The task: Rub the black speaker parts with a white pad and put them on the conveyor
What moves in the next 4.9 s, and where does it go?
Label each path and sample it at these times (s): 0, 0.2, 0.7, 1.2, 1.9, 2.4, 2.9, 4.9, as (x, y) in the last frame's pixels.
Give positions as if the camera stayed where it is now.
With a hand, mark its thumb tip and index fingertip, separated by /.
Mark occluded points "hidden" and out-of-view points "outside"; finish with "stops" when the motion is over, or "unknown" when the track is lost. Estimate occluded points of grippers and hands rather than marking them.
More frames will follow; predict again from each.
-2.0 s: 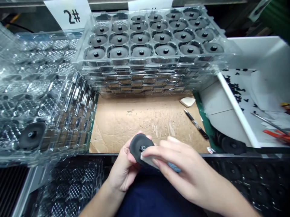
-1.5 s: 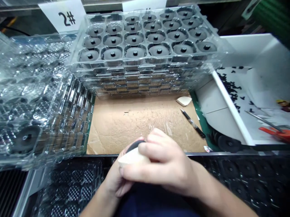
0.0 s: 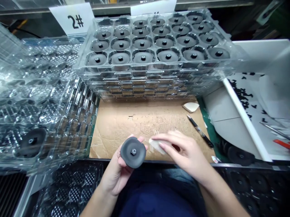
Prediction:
black speaker part: (133, 152) (134, 152) (147, 182) (145, 197) (155, 189) (156, 181) (135, 162) (136, 175)
white wedge-shaped pad: (156, 145) (152, 155) (143, 170) (150, 185) (189, 157) (150, 168) (156, 151) (159, 146)
left hand: (124, 158)/(135, 138) (122, 159)/(131, 137) (147, 183)/(147, 150) (143, 201)/(151, 162) (144, 201)/(157, 161) (151, 189)/(160, 164) (125, 174)/(132, 142) (121, 186)/(140, 151)
right hand: (157, 145)/(148, 143) (158, 150)/(152, 146) (151, 181)/(134, 168) (173, 199)/(147, 190) (185, 158)/(177, 144) (165, 173)/(144, 174) (159, 152)/(151, 147) (161, 150)/(152, 146)

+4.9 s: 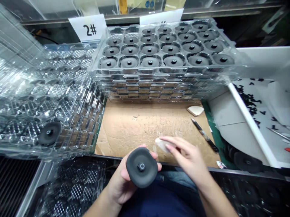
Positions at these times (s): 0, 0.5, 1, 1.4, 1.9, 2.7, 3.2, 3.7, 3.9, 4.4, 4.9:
black speaker part: (142, 167) (138, 183) (136, 167) (137, 161) (142, 167) (143, 173) (142, 173) (150, 167) (148, 165) (144, 148) (149, 150)
white wedge-shaped pad: (163, 145) (126, 174) (150, 154) (132, 186) (156, 170) (152, 145) (147, 148) (146, 174) (147, 177) (169, 148) (159, 174)
left hand: (129, 174)/(145, 147) (135, 172)/(145, 155) (125, 182)/(134, 148) (133, 174)/(136, 148) (131, 182)/(139, 149) (130, 179)/(147, 150) (124, 168)/(151, 163) (143, 180)/(147, 148) (141, 181)/(145, 147) (136, 152)/(141, 137) (157, 158)/(150, 136)
right hand: (165, 149)/(156, 144) (145, 166)/(129, 166) (153, 150)/(148, 145) (140, 182)/(126, 174) (160, 170)/(147, 164) (155, 140)/(149, 138) (149, 147)/(143, 144) (174, 177)/(149, 172) (172, 173)/(150, 168) (167, 145)/(162, 142) (157, 160)/(144, 154)

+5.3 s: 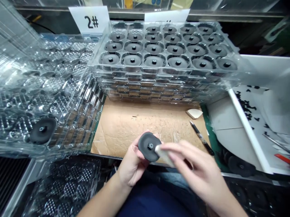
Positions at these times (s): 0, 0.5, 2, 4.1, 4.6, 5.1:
black speaker part: (150, 146) (140, 141) (146, 181) (27, 124) stops
white wedge-shaped pad: (164, 155) (168, 134) stops
left hand: (145, 153)/(149, 133) (122, 137)/(136, 125) outside/(142, 150) unknown
right hand: (171, 152)/(161, 146) (166, 138)/(167, 126) (155, 206)/(156, 199) outside (276, 84)/(283, 68) outside

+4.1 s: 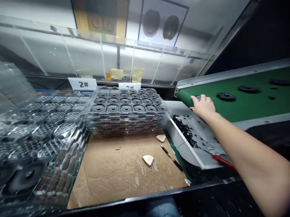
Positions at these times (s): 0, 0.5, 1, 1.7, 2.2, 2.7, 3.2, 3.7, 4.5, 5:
black speaker part: (198, 98) (181, 116) outside outside (131, 158) (133, 153) (133, 159) (142, 175) (143, 168) (141, 170)
white wedge-shaped pad: (148, 160) (148, 160) (148, 160) (148, 160) (148, 158) (145, 150) (139, 170) (142, 165) (147, 156) (141, 158)
right hand: (190, 103)/(192, 98) (175, 118)/(175, 112) outside outside (150, 158)/(148, 152) (142, 151)/(138, 145) (141, 165)/(134, 162) (138, 159)/(130, 162) (152, 157)/(146, 151) (145, 155)/(136, 158)

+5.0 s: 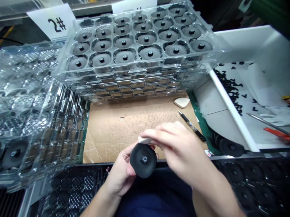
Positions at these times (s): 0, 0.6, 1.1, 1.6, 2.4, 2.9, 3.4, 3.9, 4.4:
black speaker part: (143, 160) (134, 154) (138, 158) (133, 166) (133, 177) (139, 184) (134, 184) (121, 162) (125, 169)
white wedge-shaped pad: (145, 140) (151, 130) (147, 151) (138, 178) hidden hidden (132, 171) (163, 159) (124, 193)
left hand: (137, 171)/(148, 141) (128, 165)/(134, 135) (134, 161)/(136, 136) (127, 180)/(133, 145) (119, 183)/(136, 153) (135, 186)/(146, 162) (127, 197)/(138, 152) (114, 176)/(118, 144) (125, 184)/(127, 150)
right hand: (151, 143)/(135, 145) (153, 131)/(144, 128) (156, 155)/(146, 141) (145, 185)/(129, 184) (151, 157)/(144, 153) (144, 181)/(129, 180) (141, 181)/(123, 174) (163, 158)/(156, 150) (130, 196)/(114, 186)

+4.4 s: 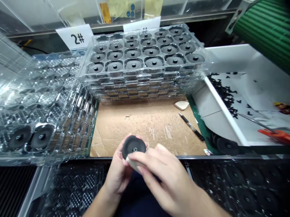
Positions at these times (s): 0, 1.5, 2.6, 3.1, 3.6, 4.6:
black speaker part: (134, 149) (141, 128) (92, 139) (91, 141) (105, 144) (122, 137)
white wedge-shaped pad: (134, 163) (167, 141) (86, 145) (98, 134) (96, 136) (112, 143)
left hand: (135, 157)/(134, 136) (129, 128)/(141, 120) (82, 153)/(99, 132) (81, 148)/(95, 130) (100, 141)/(111, 130) (121, 138)/(131, 132)
right hand: (140, 163)/(127, 155) (166, 139)/(164, 134) (96, 149)/(83, 142) (105, 135)/(96, 133) (106, 135)/(92, 138) (123, 136)/(111, 141)

